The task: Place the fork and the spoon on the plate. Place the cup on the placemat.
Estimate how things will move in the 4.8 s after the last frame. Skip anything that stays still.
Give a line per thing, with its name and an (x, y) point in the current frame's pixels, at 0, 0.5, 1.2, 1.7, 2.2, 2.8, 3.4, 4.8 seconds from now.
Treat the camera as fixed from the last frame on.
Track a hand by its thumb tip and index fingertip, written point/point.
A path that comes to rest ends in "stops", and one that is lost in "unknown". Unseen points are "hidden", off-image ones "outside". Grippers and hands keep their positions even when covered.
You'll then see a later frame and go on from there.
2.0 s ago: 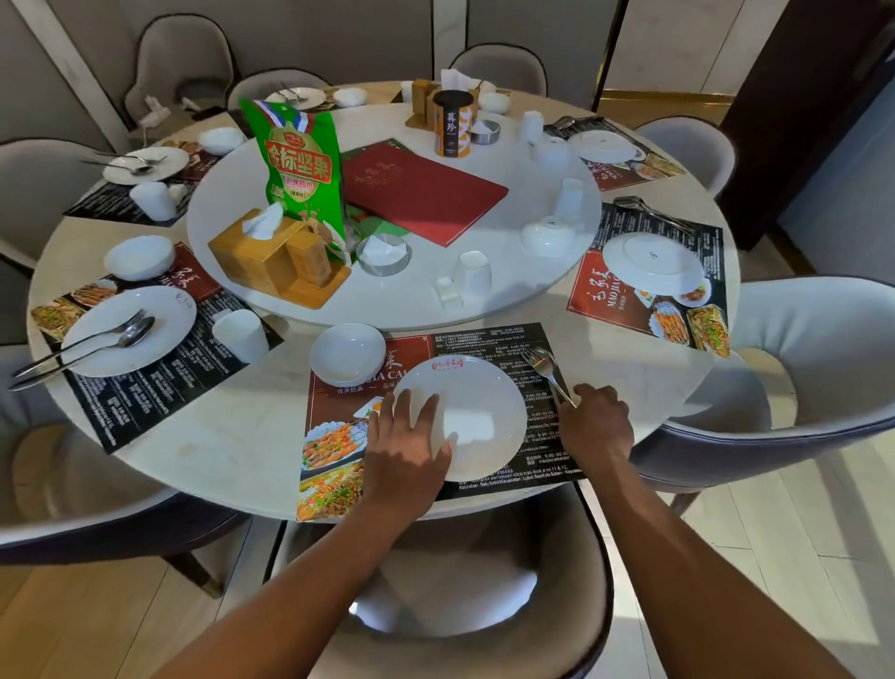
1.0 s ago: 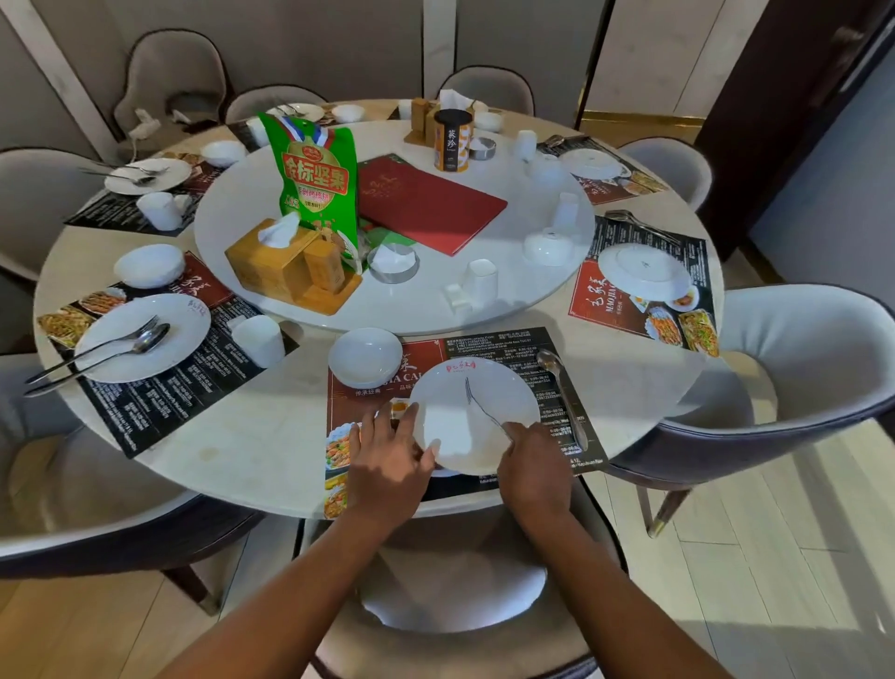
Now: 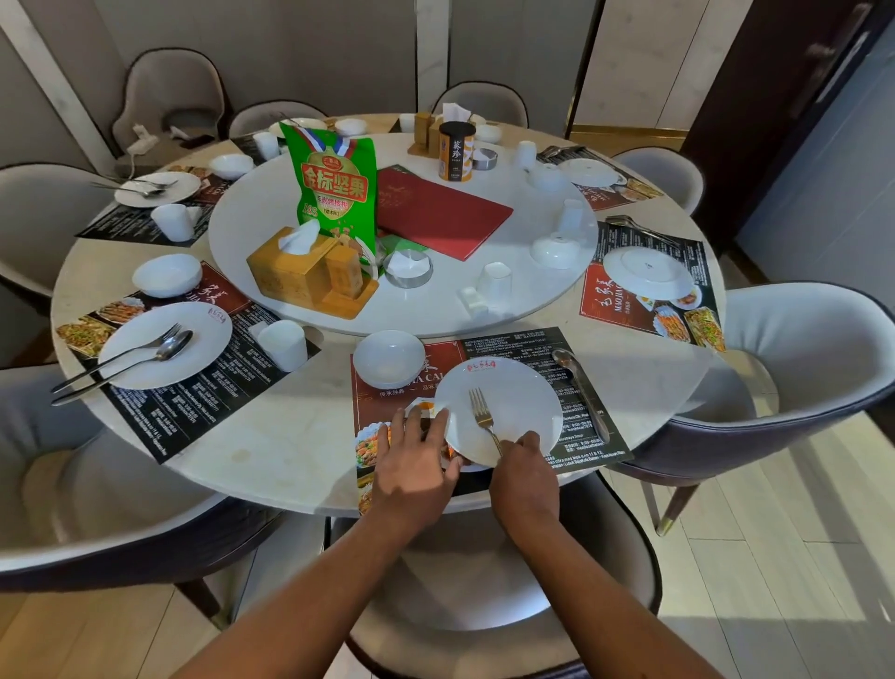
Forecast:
silver fork: (491, 431) (501, 434) (515, 454) stops
silver spoon: (582, 391) (582, 391) (578, 369) (560, 391) (531, 434) (526, 436) (540, 459) (540, 459)
small white chopstick rest: (473, 301) (473, 301) (473, 301) (473, 301) (473, 301) (473, 301) (473, 301) (503, 319)
left hand: (459, 450)/(441, 403) (475, 449)/(456, 403) (494, 418)/(470, 380) (496, 433)/(467, 400) (480, 446)/(457, 404) (478, 445)/(459, 400) (500, 418)/(480, 379) (501, 353)/(473, 327)
right hand: (503, 463)/(503, 452) (505, 444)/(514, 440) (591, 392)/(584, 382) (569, 422)/(561, 399) (541, 458)/(527, 439) (532, 460)/(528, 447) (541, 401)/(549, 381) (517, 326)/(511, 309)

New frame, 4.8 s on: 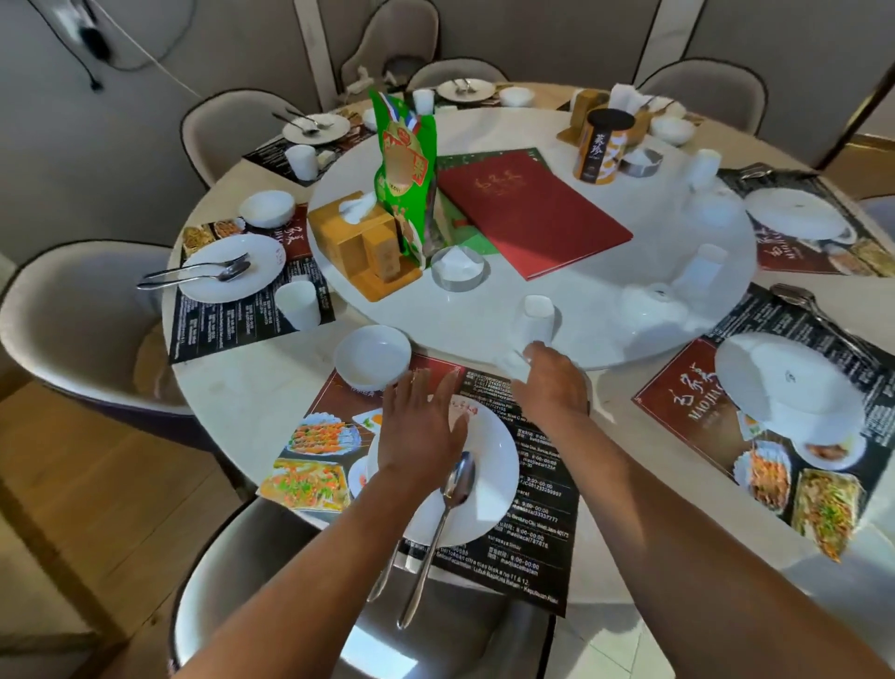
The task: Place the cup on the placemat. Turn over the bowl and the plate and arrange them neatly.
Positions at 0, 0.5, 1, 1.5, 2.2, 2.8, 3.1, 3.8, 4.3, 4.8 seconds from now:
small white chopstick rest: (516, 365) (529, 405) (522, 401) (530, 402) stops
white ceramic cup: (534, 321) (534, 321) (534, 321) (537, 314) (582, 335) (587, 403) (581, 402) stops
left hand: (462, 407)/(450, 363) (476, 435)/(462, 388) (483, 412)/(464, 370) (500, 398)/(477, 361) (517, 401)/(496, 363) (530, 419)/(510, 378) (533, 421)/(512, 378) (609, 490)/(583, 439) (741, 477)/(717, 415) (756, 402)/(741, 350)
right hand: (520, 381)/(526, 358) (541, 415)/(535, 393) (537, 406)/(530, 388) (545, 344)/(542, 305) (566, 356)/(598, 316) (574, 431)/(593, 387) (573, 432)/(586, 384) (660, 484)/(669, 447) (782, 480)/(784, 448) (800, 414)/(800, 381)

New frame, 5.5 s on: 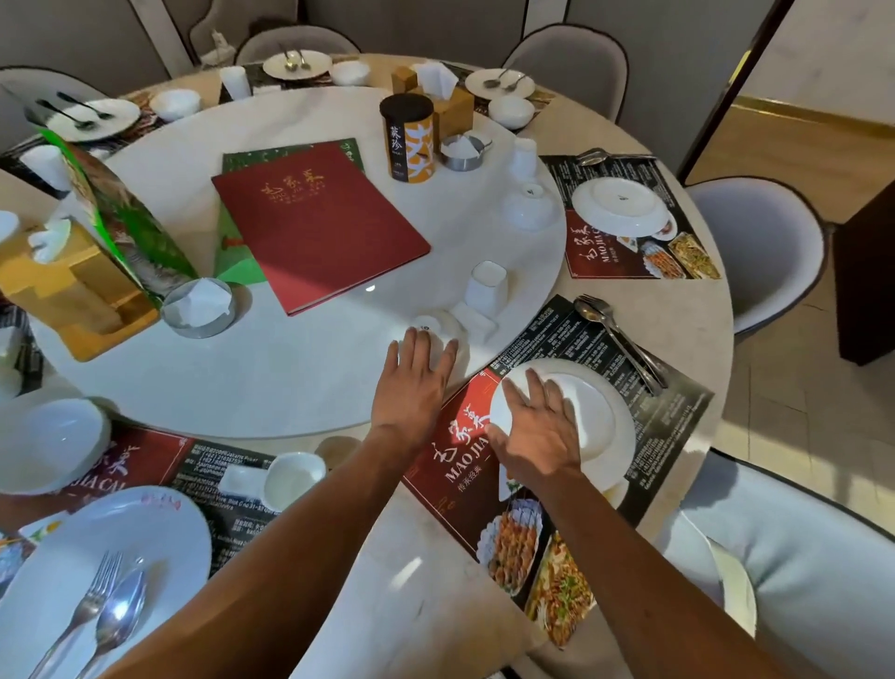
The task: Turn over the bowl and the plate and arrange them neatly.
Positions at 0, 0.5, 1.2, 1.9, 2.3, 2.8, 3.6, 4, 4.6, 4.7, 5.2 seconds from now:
small white bowl: (436, 336) (457, 368) (450, 433) (443, 428) (452, 434) (445, 437) stops
white plate with red logo: (564, 424) (564, 424) (564, 424) (564, 424) (564, 424) (564, 424) (564, 428) (624, 463) (632, 464) (624, 471) (597, 459)
left hand: (443, 399)/(450, 337) (446, 392)/(450, 348) (417, 455)/(406, 437) (421, 453)/(396, 427) (461, 469)/(421, 417) (587, 507)/(580, 441) (604, 499)/(573, 424) (647, 524)/(622, 456) (608, 474)/(598, 486) (594, 480)/(584, 487) (543, 482)/(543, 495)
right hand: (489, 419)/(510, 372) (493, 429)/(515, 380) (539, 490)/(561, 430) (541, 493)/(559, 431) (551, 500)/(569, 433) (603, 483)/(611, 439) (606, 413)/(622, 418) (658, 439)/(656, 437) (709, 471)/(680, 442) (704, 476)/(676, 455) (670, 441)/(639, 432)

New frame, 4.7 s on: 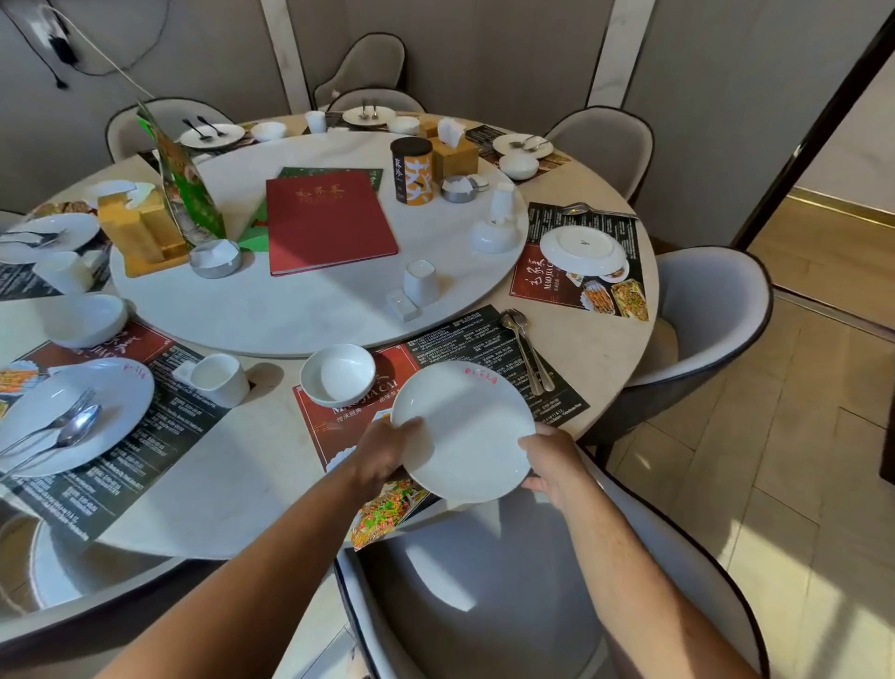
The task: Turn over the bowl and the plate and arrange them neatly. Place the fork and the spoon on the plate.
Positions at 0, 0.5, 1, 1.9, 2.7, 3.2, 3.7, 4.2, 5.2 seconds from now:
silver fork: (524, 354) (524, 354) (524, 354) (524, 354) (524, 354) (522, 335) (522, 328) (470, 435) (472, 452)
left hand: (420, 419)/(421, 431) (397, 425)/(397, 438) (395, 430)/(386, 448) (393, 440)/(387, 449) (412, 417)/(386, 400) (455, 413)/(425, 375) (441, 421)/(411, 384) (434, 462)/(402, 415) (452, 433)/(422, 387)
right hand: (525, 449)/(508, 426) (518, 422)/(497, 411) (519, 428)/(499, 412) (525, 438)/(497, 410) (542, 388)/(543, 379) (528, 346)/(533, 348) (533, 342)/(533, 342) (494, 471)/(484, 448) (498, 423)/(502, 410)

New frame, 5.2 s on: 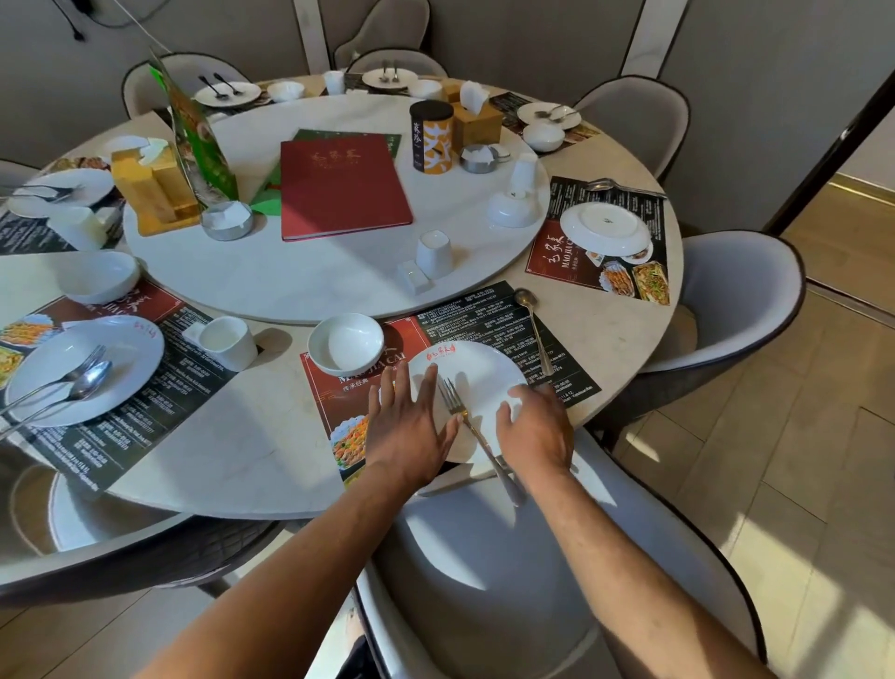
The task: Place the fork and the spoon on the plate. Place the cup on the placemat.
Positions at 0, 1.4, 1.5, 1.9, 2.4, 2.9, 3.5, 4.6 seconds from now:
silver spoon: (536, 329) (501, 412) (499, 414) (495, 417) (499, 417) (488, 411) stops
left hand: (458, 408)/(429, 360) (452, 435)/(424, 384) (455, 438)/(427, 385) (458, 435)/(431, 383) (486, 423)/(441, 385) (529, 403)/(484, 368) (566, 325)/(523, 312) (426, 267)/(400, 280)
right hand: (505, 401)/(511, 388) (517, 440)/(504, 425) (517, 440)/(501, 427) (510, 447)/(495, 429) (518, 449)/(515, 439) (559, 386)/(551, 351) (579, 310)/(557, 293) (492, 269)/(473, 260)

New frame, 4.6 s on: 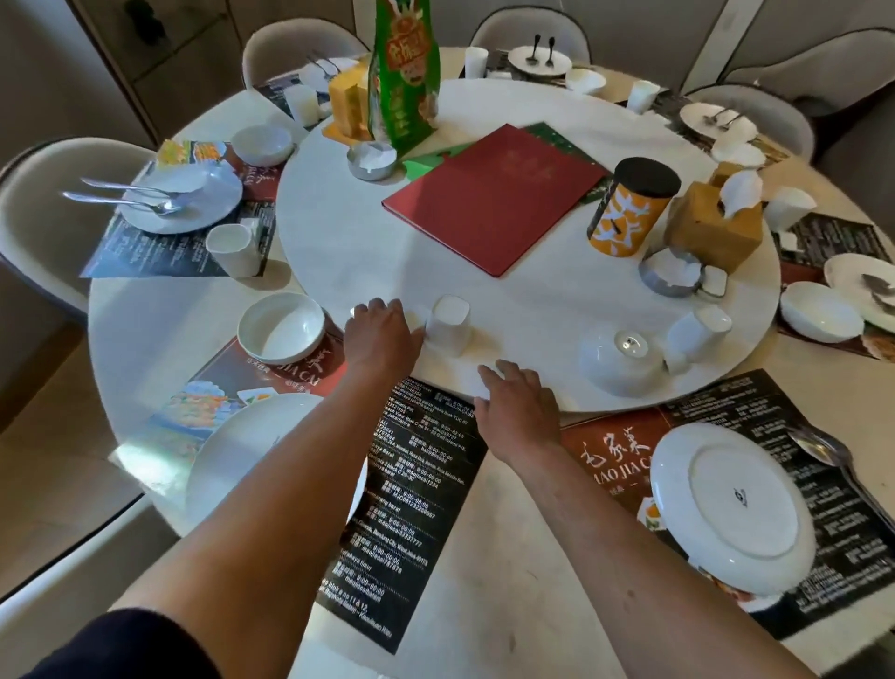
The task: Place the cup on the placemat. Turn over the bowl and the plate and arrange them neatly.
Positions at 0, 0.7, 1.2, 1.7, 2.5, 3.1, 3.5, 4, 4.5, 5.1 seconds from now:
small white chopstick rest: (359, 311) (417, 411) (421, 426) (426, 427) (411, 423) stops
white ceramic cup: (449, 325) (449, 325) (449, 325) (449, 325) (448, 312) (480, 395) (479, 418) (482, 429) (479, 424) (482, 432)
left hand: (422, 327)/(393, 316) (392, 415)/(409, 391) (400, 420)/(422, 392) (416, 404)/(428, 370) (453, 328)/(459, 304) (506, 405)/(459, 351) (506, 429)/(464, 387) (501, 446)/(472, 386) (499, 441)/(465, 391) (565, 438)/(531, 372)
right hand: (479, 393)/(483, 365) (478, 436)/(483, 384) (473, 463)/(479, 423) (481, 436)/(490, 413) (521, 433)/(521, 369) (531, 466)/(530, 416) (529, 496)/(529, 446) (532, 507)/(530, 440) (535, 507)/(530, 441) (591, 460)/(604, 413)

